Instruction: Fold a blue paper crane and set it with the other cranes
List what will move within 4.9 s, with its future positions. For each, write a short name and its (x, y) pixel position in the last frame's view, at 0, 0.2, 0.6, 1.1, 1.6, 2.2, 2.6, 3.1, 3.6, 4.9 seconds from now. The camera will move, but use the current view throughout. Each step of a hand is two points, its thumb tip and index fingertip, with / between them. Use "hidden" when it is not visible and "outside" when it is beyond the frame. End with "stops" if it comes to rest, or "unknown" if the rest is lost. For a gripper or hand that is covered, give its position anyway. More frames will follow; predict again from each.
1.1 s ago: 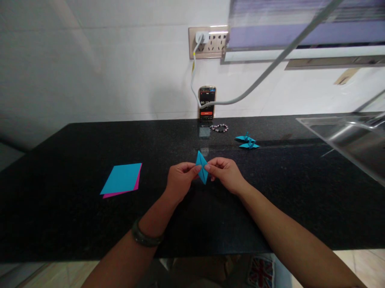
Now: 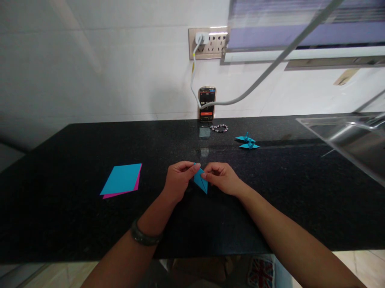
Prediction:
partly folded blue origami paper: (201, 179) (200, 181) (201, 181) (209, 163) (211, 160) (211, 164) (210, 165) (208, 163) (213, 166) (205, 163)
left hand: (200, 167)/(199, 168) (199, 166)/(198, 169) (201, 167)/(199, 171) (202, 169)/(200, 173) (203, 170)/(201, 173) (206, 172)/(204, 174) (206, 172)/(204, 174) (204, 170)/(202, 172) (207, 174)/(206, 176) (201, 166)/(200, 168)
right hand: (202, 176)/(205, 178) (201, 176)/(204, 179) (201, 174)/(204, 181) (212, 159)/(214, 162) (207, 165)/(209, 171) (207, 166)/(206, 168) (214, 158)/(217, 163) (217, 156)/(211, 158) (207, 165)/(210, 170) (208, 164)/(209, 167)

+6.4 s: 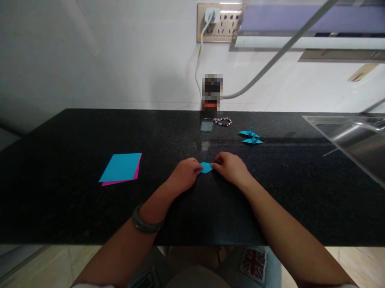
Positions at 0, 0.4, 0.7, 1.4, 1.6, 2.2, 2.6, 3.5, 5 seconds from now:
right hand: (213, 164)/(217, 162) (209, 170)/(206, 171) (209, 172)/(207, 171) (207, 173)/(207, 172) (207, 173)/(207, 172) (207, 172)/(208, 173) (207, 172)/(207, 173) (207, 172)/(208, 172) (209, 168)/(208, 170)

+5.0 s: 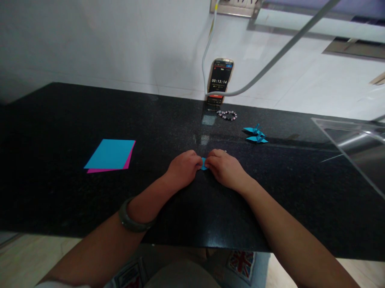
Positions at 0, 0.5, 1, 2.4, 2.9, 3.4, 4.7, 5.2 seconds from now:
left hand: (201, 166)/(201, 167) (198, 162)/(199, 164) (198, 162)/(198, 166) (198, 175)/(200, 169) (201, 177)/(203, 166) (201, 177)/(202, 168) (207, 183)/(202, 170) (199, 168)/(202, 164)
right hand: (208, 165)/(206, 167) (208, 163)/(207, 166) (208, 163)/(208, 166) (207, 164)/(209, 166) (206, 164)/(209, 166) (207, 163)/(210, 162) (213, 164)/(207, 160) (208, 179)/(204, 182)

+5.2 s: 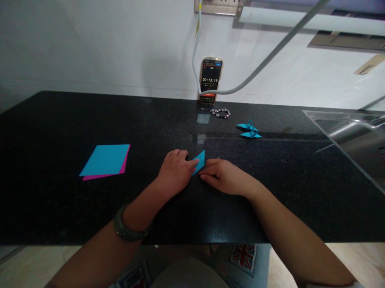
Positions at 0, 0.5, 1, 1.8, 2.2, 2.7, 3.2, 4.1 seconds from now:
left hand: (194, 167)/(198, 163) (194, 168)/(197, 171) (193, 169)/(195, 169) (193, 167)/(195, 168) stops
right hand: (204, 177)/(200, 180) (205, 172)/(205, 173) (202, 169)/(202, 168) (201, 169)/(202, 168) (203, 167)/(202, 168) (204, 166)/(202, 168) (203, 166)/(201, 167) (199, 169)/(199, 166)

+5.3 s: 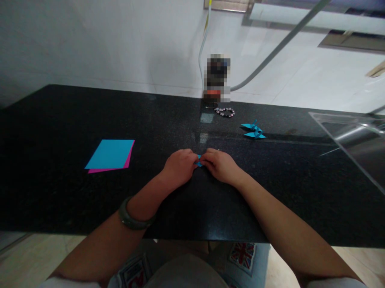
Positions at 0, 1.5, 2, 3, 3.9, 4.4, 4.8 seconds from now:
left hand: (197, 164)/(196, 164) (196, 162)/(193, 163) (195, 161)/(193, 163) (189, 171)/(197, 164) (197, 174)/(197, 167) (198, 174)/(196, 168) (194, 165)/(192, 166)
right hand: (203, 162)/(201, 163) (203, 160)/(204, 162) (202, 160)/(204, 162) (203, 170)/(202, 168) (204, 170)/(202, 167) (212, 168)/(212, 167) (208, 162)/(206, 159)

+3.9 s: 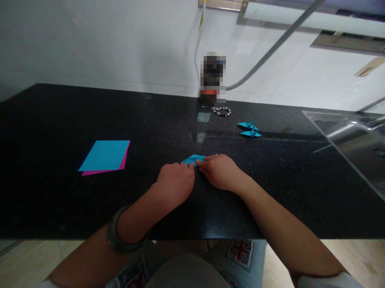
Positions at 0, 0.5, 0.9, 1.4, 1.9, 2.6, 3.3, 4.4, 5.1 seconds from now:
partly folded blue origami paper: (193, 161) (195, 160) (197, 160) (199, 161) (199, 162) (199, 156) (201, 162) (199, 161) (198, 159)
left hand: (194, 174)/(194, 167) (195, 174)/(193, 168) (191, 165)/(189, 165) (192, 157)/(195, 157) (200, 162)/(200, 158) (199, 156)/(198, 150) (197, 160)/(200, 154) (195, 165)/(197, 168) (194, 163)/(193, 166)
right hand: (201, 169)/(199, 167) (209, 168)/(209, 166) (204, 162)/(203, 159) (207, 157)/(204, 160) (204, 162)/(202, 163) (203, 159)/(205, 161) (202, 161)/(207, 169) (204, 167)/(200, 166) (203, 165)/(201, 165)

